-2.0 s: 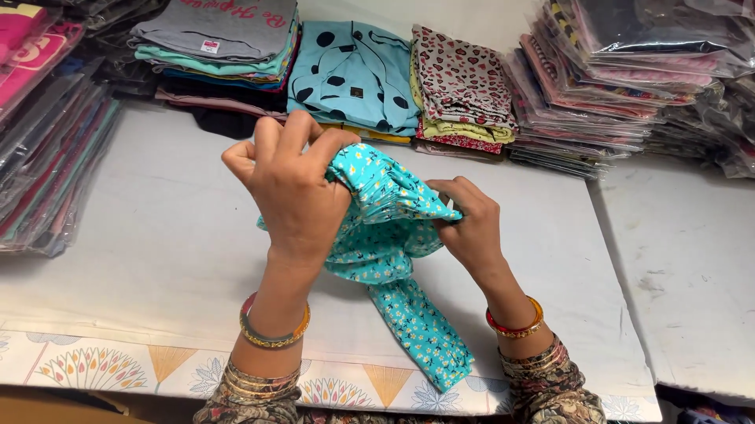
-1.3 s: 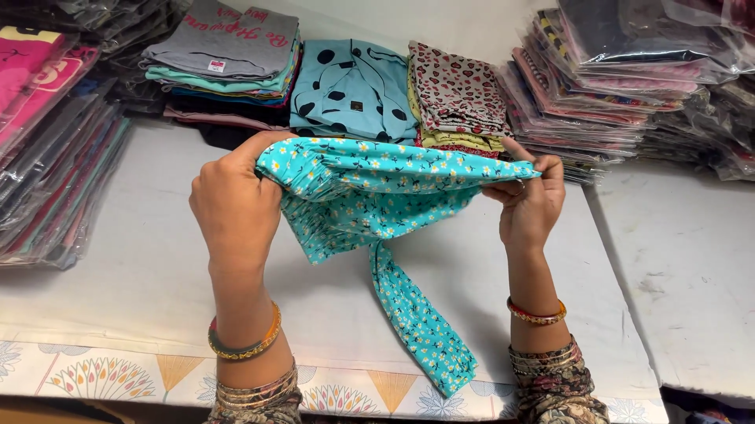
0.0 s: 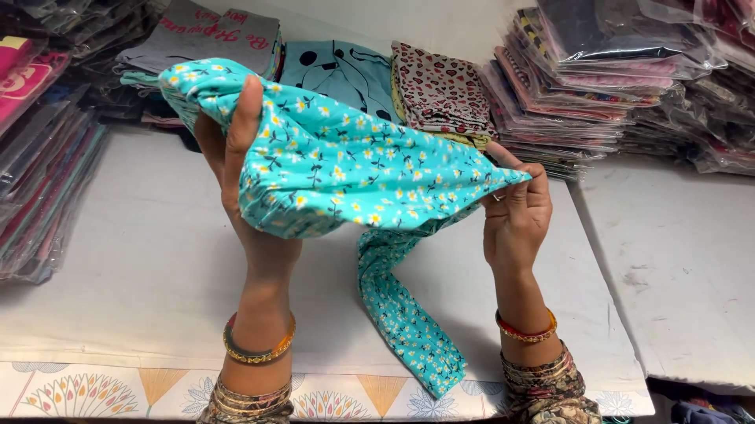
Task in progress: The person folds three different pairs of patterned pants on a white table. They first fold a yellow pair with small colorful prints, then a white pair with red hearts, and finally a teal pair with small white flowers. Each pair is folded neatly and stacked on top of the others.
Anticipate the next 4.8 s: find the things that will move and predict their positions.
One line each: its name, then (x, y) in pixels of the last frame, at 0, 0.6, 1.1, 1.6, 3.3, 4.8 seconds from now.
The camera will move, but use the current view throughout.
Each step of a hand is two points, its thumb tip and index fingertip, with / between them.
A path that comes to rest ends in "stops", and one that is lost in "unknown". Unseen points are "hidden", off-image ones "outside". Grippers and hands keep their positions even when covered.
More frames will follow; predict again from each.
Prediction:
teal floral pants: (366, 177) (344, 208) (370, 96) (709, 49) (304, 267) (325, 272)
left hand: (320, 157)/(260, 100) (353, 131)/(330, 73) (385, 35)/outside unknown
right hand: (519, 175)/(514, 172) (367, 203)/(391, 161) (459, 134)/(455, 129) outside (593, 313)/(587, 284) (574, 233)/(564, 216)

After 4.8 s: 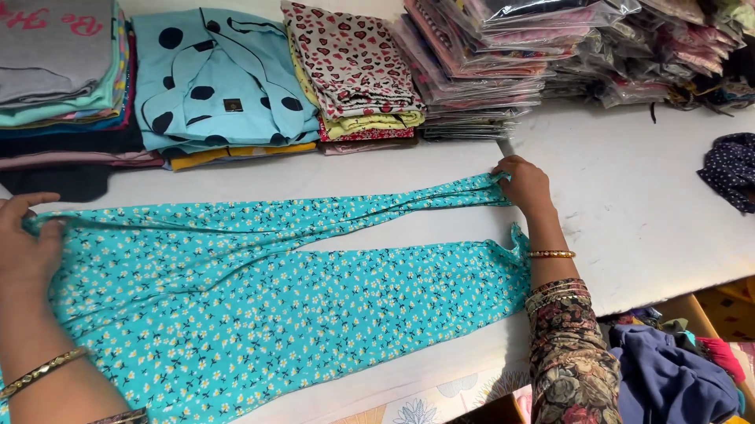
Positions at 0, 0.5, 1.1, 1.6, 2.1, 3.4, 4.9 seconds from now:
teal floral pants: (260, 289) (260, 277) (247, 272) (233, 254) (244, 252) (280, 249) (286, 224)
right hand: (502, 184)/(491, 168) (513, 149)/(515, 117) (547, 212)/(546, 212) (517, 236)/(513, 222) (538, 219)/(537, 214) (394, 202)/(386, 193) (385, 178)/(360, 161)

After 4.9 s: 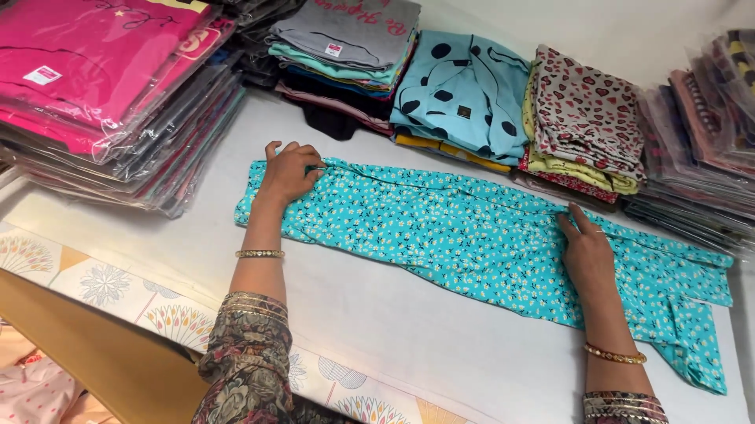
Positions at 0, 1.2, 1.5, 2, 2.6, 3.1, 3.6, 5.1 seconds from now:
teal floral pants: (466, 236) (444, 237) (444, 235) (446, 236) (449, 237) (471, 232) (480, 224) (471, 110)
left hand: (320, 173)/(323, 171) (325, 186)/(325, 175) (314, 178)/(305, 164) (310, 161)/(299, 155) (292, 169)/(285, 161) (295, 189)/(289, 178) (285, 179)/(275, 174) (244, 37)/outside
right hand: (577, 243)/(559, 216) (583, 242)/(579, 220) (588, 232)/(591, 218) (581, 240)/(579, 228) (604, 240)/(610, 233) (659, 228)/(662, 229) (651, 228)/(657, 231) (749, 183)/outside

